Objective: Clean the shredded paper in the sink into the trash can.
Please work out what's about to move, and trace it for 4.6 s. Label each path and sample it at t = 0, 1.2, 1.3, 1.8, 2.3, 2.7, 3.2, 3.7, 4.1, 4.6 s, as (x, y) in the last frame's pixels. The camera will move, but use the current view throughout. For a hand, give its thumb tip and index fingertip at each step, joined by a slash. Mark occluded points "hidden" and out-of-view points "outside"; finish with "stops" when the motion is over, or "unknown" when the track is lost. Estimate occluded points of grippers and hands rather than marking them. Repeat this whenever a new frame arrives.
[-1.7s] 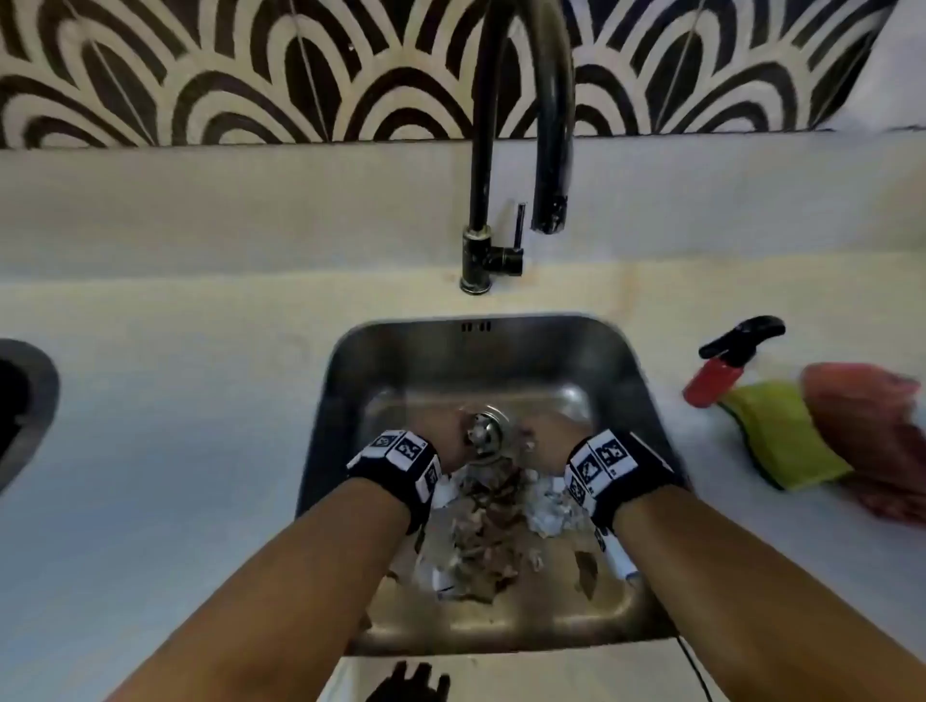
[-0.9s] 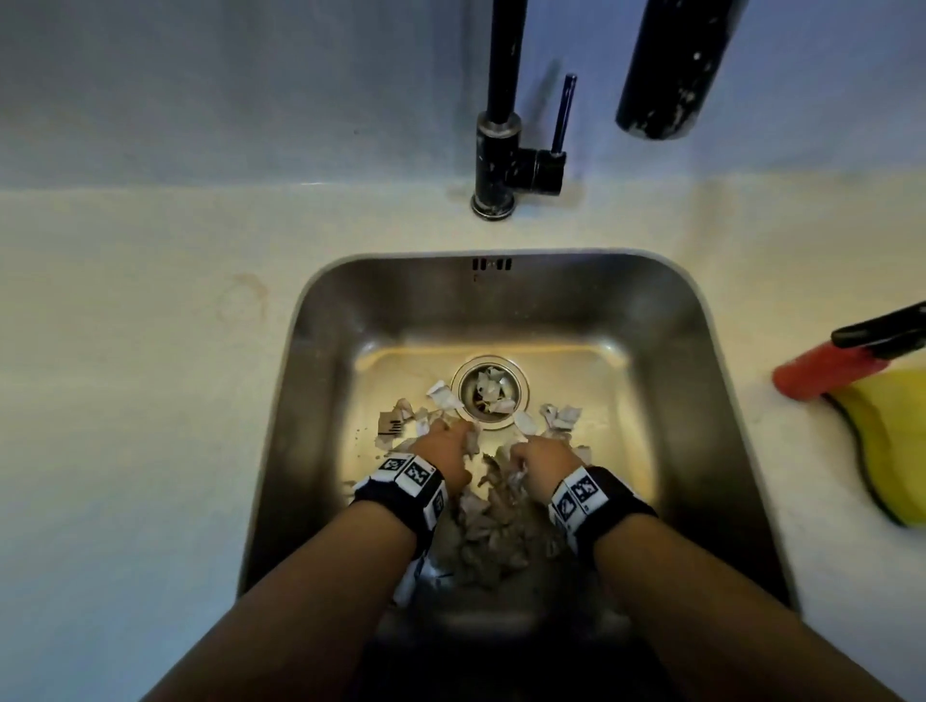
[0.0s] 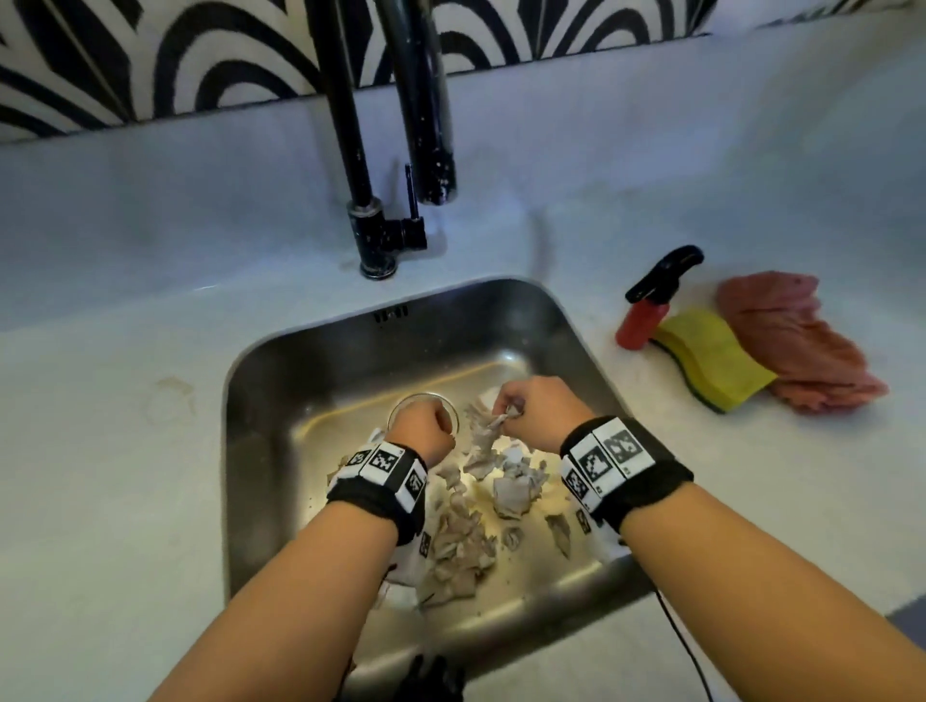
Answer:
clump of wet shredded paper: (485, 424) (830, 611) (815, 633) (744, 689) (717, 686) stops
clump of wet shredded paper: hidden hidden hidden hidden hidden hidden hidden hidden (406, 474) (403, 494)
left hand: (443, 436)/(451, 432) outside (907, 699)/outside outside/(788, 699) (815, 692)/(813, 683) outside/(915, 628) (733, 485)/(732, 472) (399, 431)/(391, 415) (401, 490)/(388, 465) (385, 503)/(380, 497)
right hand: (500, 425)/(495, 415) outside (913, 698)/(916, 696) outside/(791, 688) (838, 695)/(813, 677) outside (752, 464)/(731, 449) (439, 430)/(434, 421) (424, 486)/(401, 464) (427, 536)/(413, 508)

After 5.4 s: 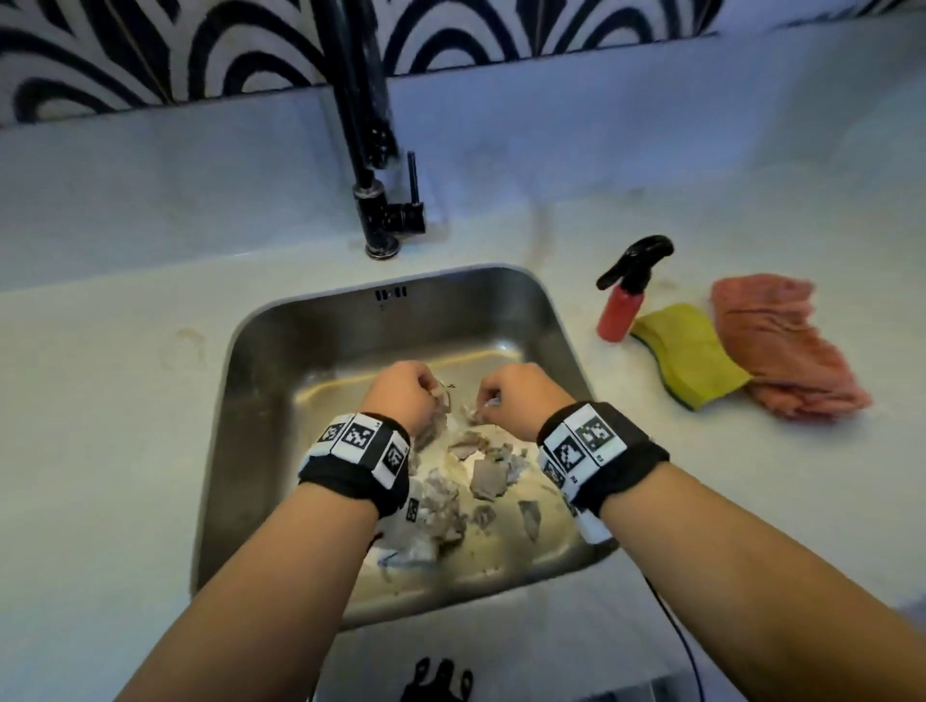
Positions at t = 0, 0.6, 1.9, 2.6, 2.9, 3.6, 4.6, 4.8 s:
clump of wet shredded paper: (446, 408) (850, 583) outside outside outside hidden hidden hidden
left hand: (432, 397)/(441, 394) (858, 542)/(883, 552) outside (870, 690)/(870, 671) (911, 628)/(895, 600) (374, 383)/(382, 369) (351, 446)/(356, 444) (360, 424)/(365, 403)
right hand: (480, 412)/(478, 410) (870, 591)/(868, 584) outside (900, 695)/(885, 694) (915, 616)/(907, 614) (421, 386)/(416, 384) (396, 463)/(389, 460) (398, 460)/(404, 463)

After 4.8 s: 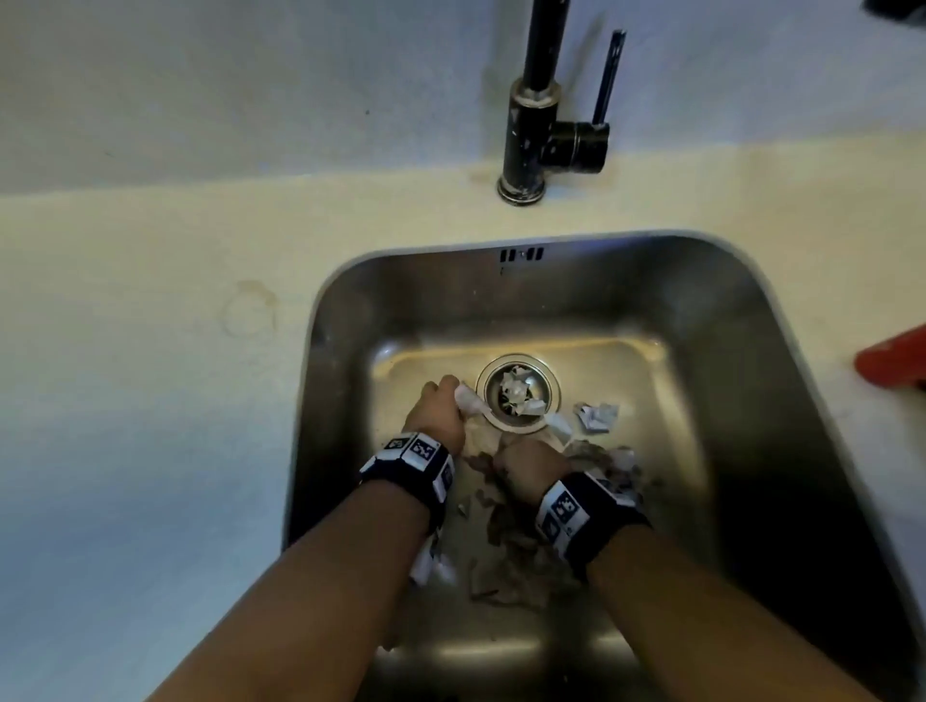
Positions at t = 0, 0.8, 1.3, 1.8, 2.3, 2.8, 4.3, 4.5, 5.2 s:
clump of wet shredded paper: (482, 434) (548, 442) outside outside outside outside hidden hidden hidden
clump of wet shredded paper: (611, 466) (611, 466) (611, 466) (611, 466) (611, 466) (611, 466) (611, 466) (611, 466) (625, 484)
left hand: (452, 414)/(456, 384) (505, 424)/(497, 422) (887, 533)/(888, 527) outside outside outside (668, 460)/(668, 419) (620, 453)/(622, 412) (621, 479)/(603, 472)
right hand: (498, 468)/(499, 467) (586, 447)/(569, 451) outside outside outside outside (843, 472)/(807, 403) (789, 454)/(767, 390) (815, 454)/(790, 415)

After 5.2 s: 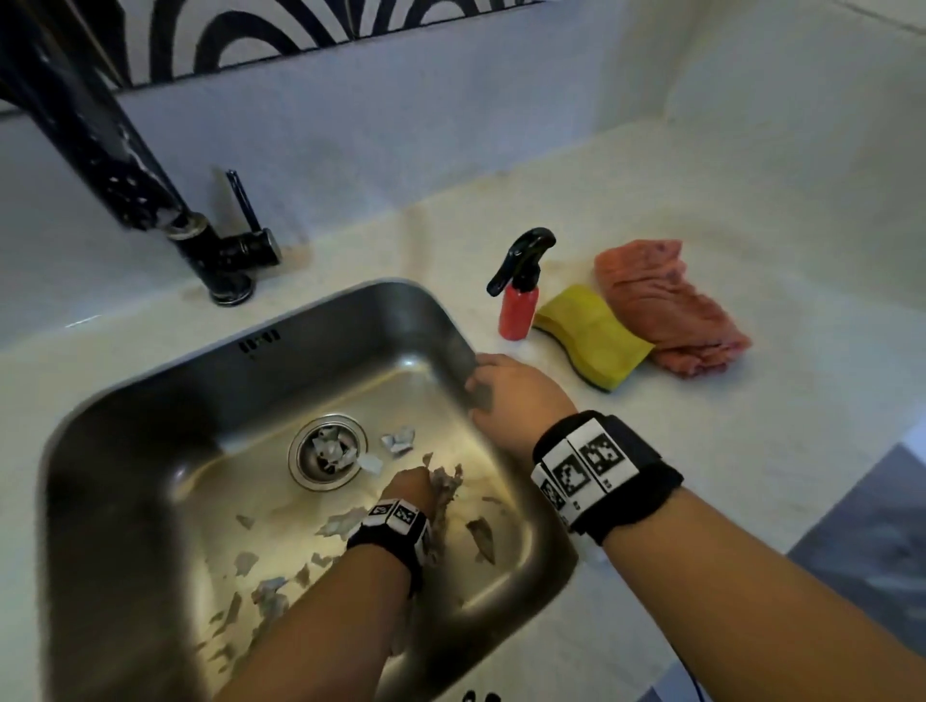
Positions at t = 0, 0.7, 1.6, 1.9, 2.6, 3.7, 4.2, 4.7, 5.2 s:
clump of wet shredded paper: (440, 485) (544, 454) (906, 632) (782, 646) (772, 662) hidden hidden hidden hidden
clump of wet shredded paper: hidden hidden hidden hidden hidden hidden (402, 434) (422, 454) (469, 478)
left hand: (431, 483)/(422, 484) (520, 440)/(517, 447) (864, 628)/(863, 595) (762, 643)/(756, 619) (752, 623)/(751, 605) (464, 436)/(459, 415) (404, 440)/(400, 412) (418, 455)/(414, 448) (493, 498)/(467, 472)
right hand: (477, 405)/(465, 384) (616, 448)/(602, 417) (859, 626)/(841, 613) (768, 650)/(758, 642) (773, 614)/(753, 598) (545, 422)/(530, 403) (477, 413)/(469, 387) (477, 391)/(471, 376) (479, 396)/(473, 381)

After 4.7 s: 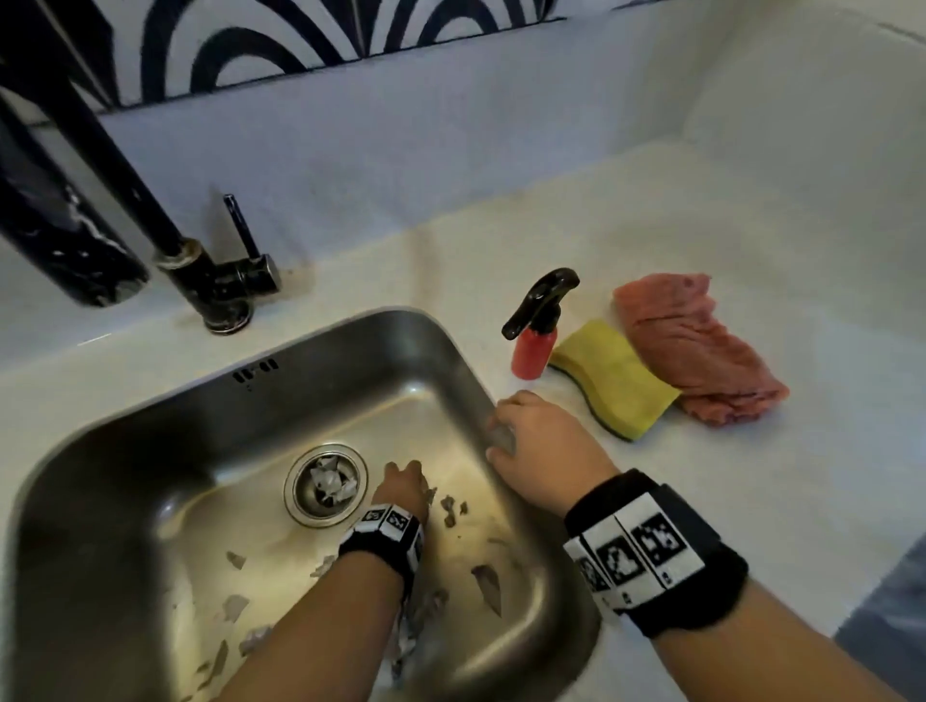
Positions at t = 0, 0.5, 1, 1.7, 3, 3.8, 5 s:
clump of wet shredded paper: (425, 489) (475, 519) (494, 558) (560, 497) outside outside hidden
left hand: (421, 491)/(416, 482) (500, 542)/(472, 510) (494, 580)/(496, 571) (546, 510)/(525, 470) outside/(752, 697) outside/(736, 693) outside/(820, 661)
right hand: (488, 439)/(482, 420) (490, 445)/(483, 425) (495, 457)/(485, 437) (565, 528)/(531, 462) outside/(753, 684) (768, 686)/(764, 681) (814, 648)/(787, 616)

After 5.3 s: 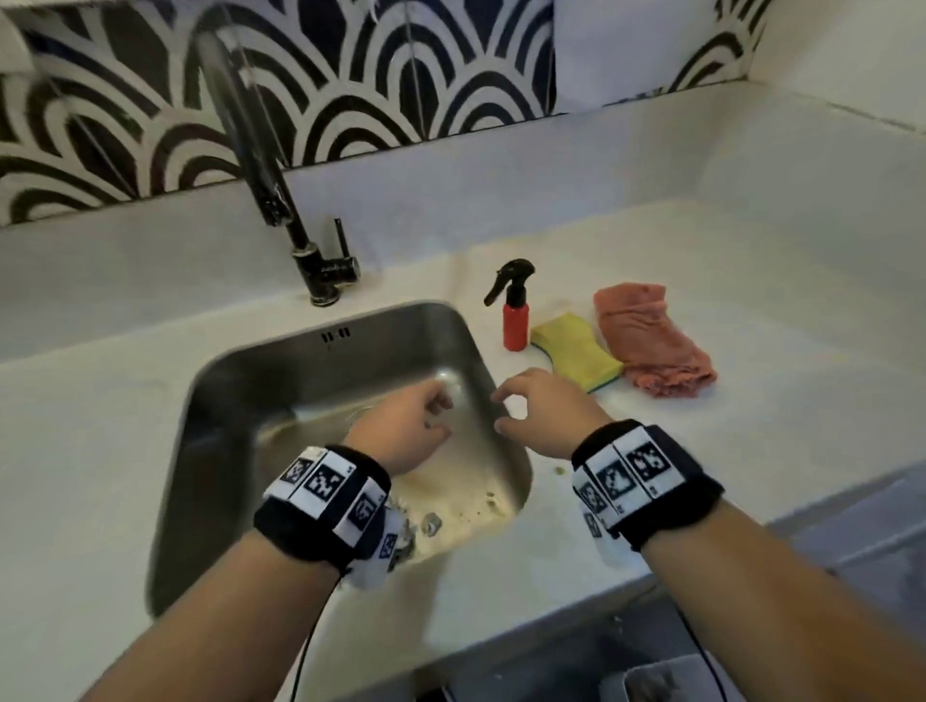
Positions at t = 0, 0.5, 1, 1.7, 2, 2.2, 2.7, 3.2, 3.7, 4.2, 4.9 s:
clump of wet shredded paper: (412, 517) (396, 493) (404, 523) (455, 410) (533, 429) (638, 473) (798, 648) (716, 694) outside outside hidden
left hand: (449, 427)/(451, 408) (401, 496)/(403, 477) (403, 481)/(406, 480) (451, 401)/(440, 387) (545, 407)/(508, 402) (652, 453)/(631, 468) (817, 647)/(820, 625) (799, 579)/(830, 534) (803, 580)/(827, 532) (714, 540)/(727, 513) (419, 425)/(426, 407)
right hand: (496, 418)/(492, 397) (468, 405)/(475, 386) (473, 395)/(484, 386) (442, 431)/(458, 373) (521, 444)/(523, 390) (625, 487)/(626, 462) (833, 678)/(830, 670) (749, 701)/(744, 675) (756, 684)/(745, 669) (725, 582)/(713, 574) (524, 433)/(528, 421)

